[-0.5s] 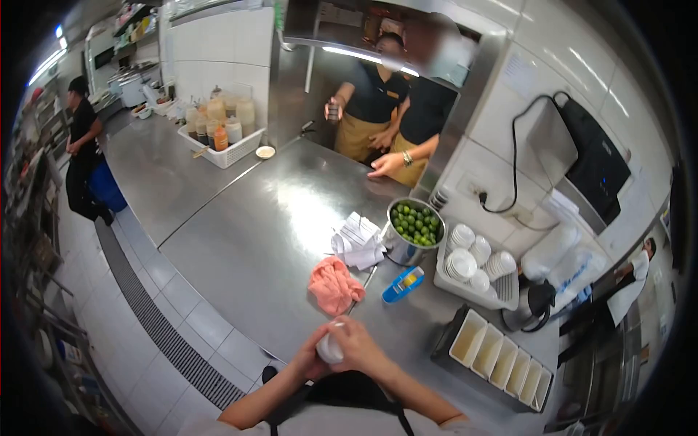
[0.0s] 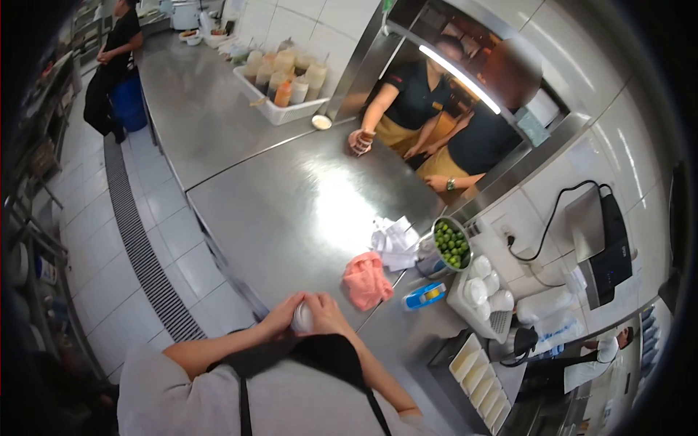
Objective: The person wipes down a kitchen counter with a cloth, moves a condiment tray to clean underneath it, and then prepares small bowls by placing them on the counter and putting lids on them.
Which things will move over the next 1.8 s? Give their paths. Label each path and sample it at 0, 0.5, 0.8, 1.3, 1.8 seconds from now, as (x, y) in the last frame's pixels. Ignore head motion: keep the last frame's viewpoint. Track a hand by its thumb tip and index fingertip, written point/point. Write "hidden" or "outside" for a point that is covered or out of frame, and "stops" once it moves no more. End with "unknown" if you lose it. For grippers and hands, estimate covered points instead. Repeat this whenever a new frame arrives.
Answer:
wide white bowl: (302, 319) (305, 295) (312, 300) (365, 321) (486, 285)
small white bowl: (305, 316) (354, 299) (500, 313) (502, 319) (503, 323)
left hand: (298, 295)/(310, 301) (303, 290)/(314, 280) (303, 299)/(308, 292) (364, 307)/(365, 302) (489, 278)/(486, 268)
right hand: (299, 324)/(303, 294) (341, 308)/(357, 279) (488, 319)/(512, 305) (478, 324)/(490, 308) (508, 353)/(515, 342)

